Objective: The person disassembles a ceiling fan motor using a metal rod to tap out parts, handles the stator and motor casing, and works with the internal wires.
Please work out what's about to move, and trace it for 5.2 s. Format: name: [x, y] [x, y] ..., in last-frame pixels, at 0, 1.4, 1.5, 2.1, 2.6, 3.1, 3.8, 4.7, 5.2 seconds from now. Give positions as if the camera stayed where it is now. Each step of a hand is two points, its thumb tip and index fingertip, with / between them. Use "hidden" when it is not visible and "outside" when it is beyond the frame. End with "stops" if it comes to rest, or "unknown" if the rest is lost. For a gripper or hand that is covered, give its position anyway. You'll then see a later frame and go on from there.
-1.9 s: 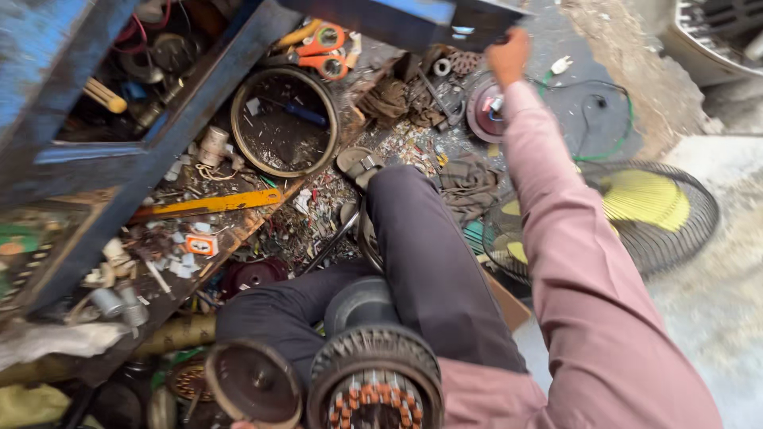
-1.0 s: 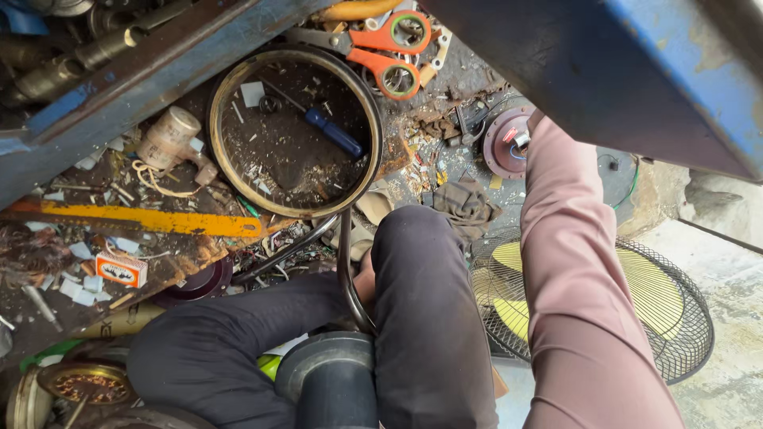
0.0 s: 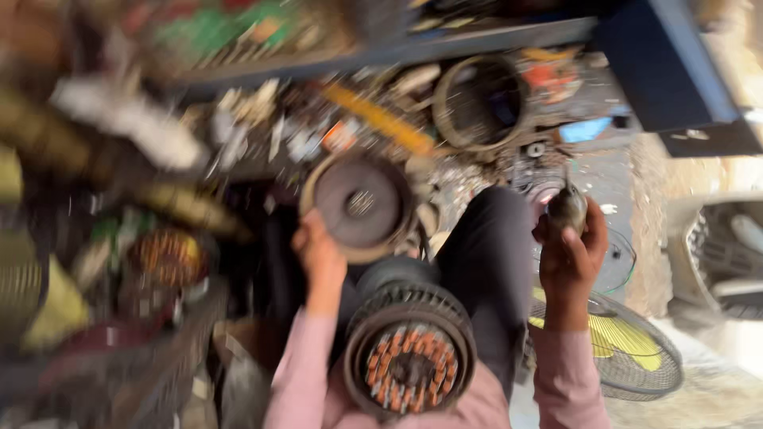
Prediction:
round metal motor end cover: [359, 205] [377, 187] [381, 184] [372, 188] stops
small oil bottle with nozzle: [568, 209] [371, 192] [368, 193] [370, 189] [365, 192] [370, 192] [374, 199] [362, 201] [367, 186]
left hand: [307, 214]/[319, 232] [337, 191]/[344, 171] [342, 187]/[352, 172] [330, 191]/[339, 169] [333, 189]/[341, 168] [330, 192]/[341, 169] [334, 188]/[343, 169] [331, 189]/[342, 168] [331, 189]/[337, 167]
right hand: [570, 237]/[578, 198] [373, 203]/[356, 183] [369, 204]/[352, 184] [372, 204]/[358, 175] [368, 206]/[352, 178] [373, 203]/[357, 178] [375, 212]/[360, 187] [365, 212]/[349, 188] [369, 196]/[355, 172]

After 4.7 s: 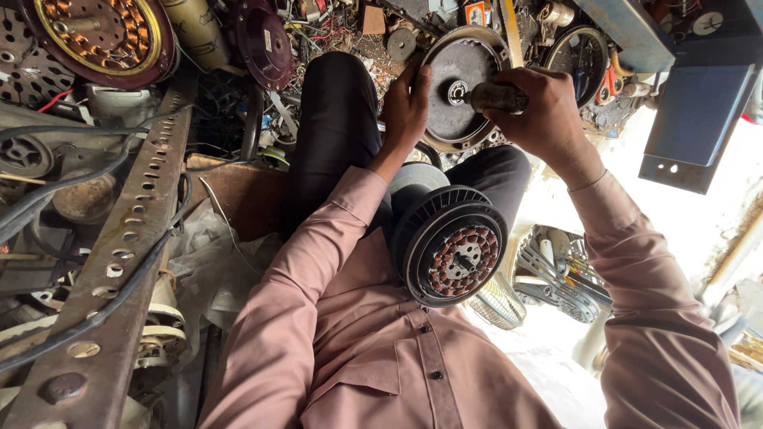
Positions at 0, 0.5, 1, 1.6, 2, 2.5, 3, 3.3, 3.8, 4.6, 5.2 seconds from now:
round metal motor end cover: [460, 88] [461, 88] [461, 87] [461, 87] [461, 88] [460, 89] [460, 89] [458, 89] [454, 91] [372, 93] [376, 115]
small oil bottle with nozzle: [496, 98] [505, 87] [514, 105] [503, 101] [503, 91] [509, 87] [502, 92] [513, 94] [514, 123] [540, 193] hidden
left hand: [427, 69]/[429, 55] [427, 68]/[426, 50] [425, 69]/[424, 56] [425, 69]/[423, 53] [425, 70]/[424, 54] [425, 70]/[425, 56] [423, 71]/[422, 55] [423, 71]/[422, 58] [413, 72]/[414, 68] [342, 66]/[329, 59] [364, 84]/[350, 74]
right hand: [487, 109]/[494, 79] [496, 97]/[506, 68] [504, 114]/[514, 93] [492, 110]/[501, 83] [490, 103]/[502, 73] [499, 96]/[510, 75] [492, 102]/[501, 73] [501, 98]/[512, 82] [512, 130]/[521, 113] [537, 180]/[552, 187] [564, 149]/[564, 155]

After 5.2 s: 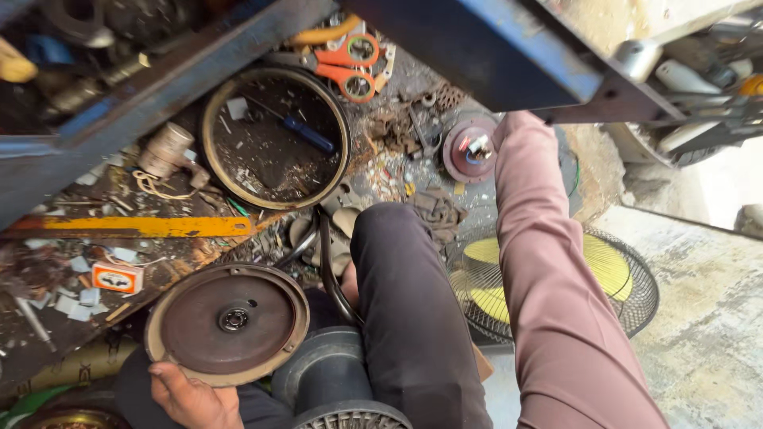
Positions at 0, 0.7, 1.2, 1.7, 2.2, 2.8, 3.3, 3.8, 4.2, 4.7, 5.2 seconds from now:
round metal motor end cover: [228, 324] [222, 329] [221, 327] [229, 319] [199, 288] outside outside outside outside outside outside
dirty grey-brown rag: [438, 212] [439, 216] [424, 218] [430, 221] [433, 206] stops
left hand: [154, 369]/[167, 333] [144, 379]/[151, 355] [142, 375]/[160, 346] [152, 367]/[169, 341] [126, 351]/[135, 325] outside outside outside outside outside outside
right hand: [505, 32]/[517, 34] [412, 212]/[418, 210] [407, 216]/[426, 212] [415, 210]/[417, 203] [556, 224]/[496, 201] outside outside outside outside outside/[205, 428] outside

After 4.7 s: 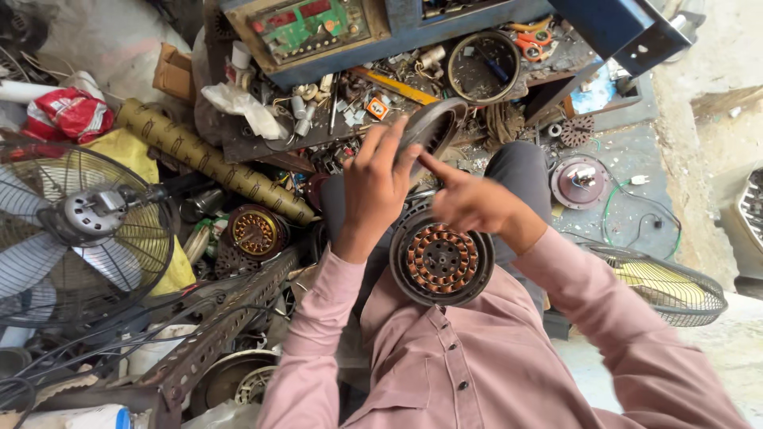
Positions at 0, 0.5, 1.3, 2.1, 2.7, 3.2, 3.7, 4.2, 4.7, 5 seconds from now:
round metal motor end cover: [427, 137] [452, 100] [410, 70] [418, 74] [427, 73] [416, 91] [423, 75] [387, 119] [355, 143] [361, 141]
left hand: [422, 143]/[408, 116] [398, 103]/[409, 92] [397, 130]/[364, 46] [399, 115]/[369, 30] [406, 87]/[399, 31] [370, 95]/[364, 79] [373, 109]/[349, 42] [389, 155]/[377, 77] [345, 193]/[331, 107] [344, 191]/[328, 107]
right hand: [443, 210]/[415, 156] [470, 154]/[469, 167] [417, 147]/[400, 76] [414, 146]/[389, 70] [407, 154]/[385, 78] [444, 153]/[433, 109] [425, 130]/[419, 86] [384, 183]/[377, 117] [359, 209]/[346, 139] [362, 211]/[348, 137]

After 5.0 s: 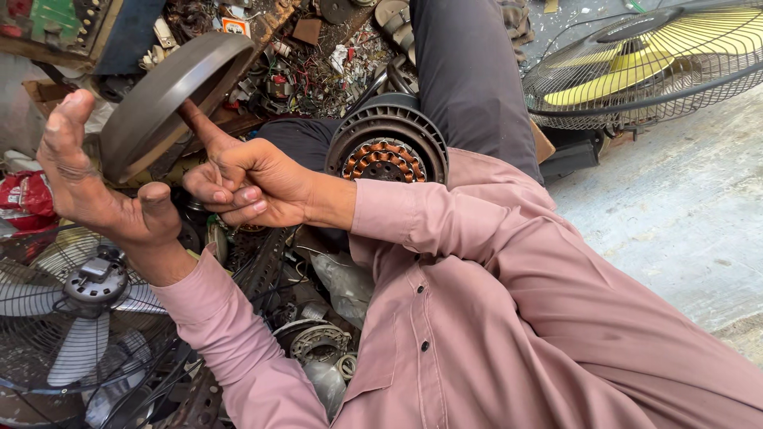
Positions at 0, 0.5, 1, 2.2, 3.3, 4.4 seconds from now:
round metal motor end cover: [176, 105] [181, 109] [186, 111] [194, 107] [196, 110] [198, 125]
left hand: [170, 194]/[62, 109] [172, 193]/[68, 112] [180, 191]/[94, 104] [198, 172]/[105, 102] [203, 173]/[114, 106] [206, 178]/[127, 124]
right hand: [229, 189]/[170, 103] [228, 188]/[174, 104] [233, 184]/[179, 105] [242, 179]/[181, 107] [244, 177]/[183, 110] [250, 185]/[190, 125]

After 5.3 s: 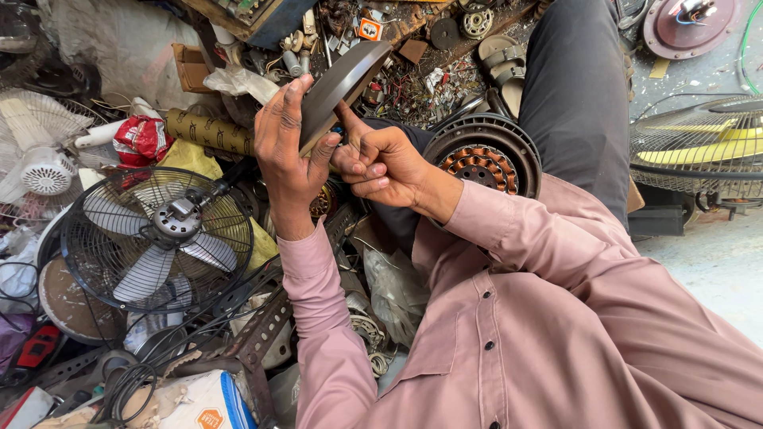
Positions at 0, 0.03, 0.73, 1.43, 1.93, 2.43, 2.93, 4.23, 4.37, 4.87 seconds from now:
round metal motor end cover: [341, 93] [341, 93] [378, 70] [386, 119] [389, 117] [385, 118] [385, 91] hidden hidden hidden
metal rotor ring: hidden hidden outside outside outside outside [469, 159] [459, 174] [457, 181] [472, 165]
left hand: [339, 137]/[296, 78] [338, 137]/[296, 79] [331, 130]/[339, 116] [352, 159]/[357, 149] [360, 154]/[364, 145] [355, 151]/[362, 140] [352, 125]/[356, 112] unknown
right hand: [363, 159]/[325, 95] [364, 159]/[325, 95] [440, 166]/[405, 98] [573, 5]/[529, 26] outside outside [595, 179]/[559, 172] [579, 191]/[544, 186] [579, 196]/[540, 192] [589, 191]/[550, 182]

